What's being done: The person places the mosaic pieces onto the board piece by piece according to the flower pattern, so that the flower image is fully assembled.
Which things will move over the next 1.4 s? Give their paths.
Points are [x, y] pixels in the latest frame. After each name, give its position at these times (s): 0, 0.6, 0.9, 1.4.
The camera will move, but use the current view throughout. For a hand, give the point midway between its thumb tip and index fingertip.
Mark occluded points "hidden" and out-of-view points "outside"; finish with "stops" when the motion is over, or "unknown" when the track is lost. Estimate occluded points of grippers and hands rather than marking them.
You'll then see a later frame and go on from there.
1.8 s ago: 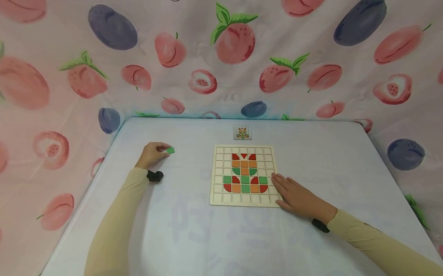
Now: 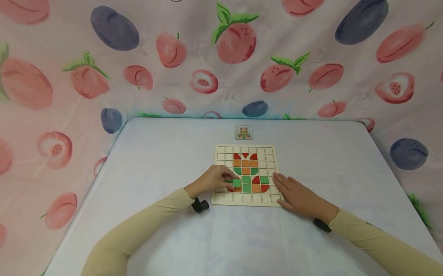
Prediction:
green square mosaic piece: [237, 183] [245, 197] [247, 197] hidden
left hand: [236, 184] [245, 197] [247, 198] unknown

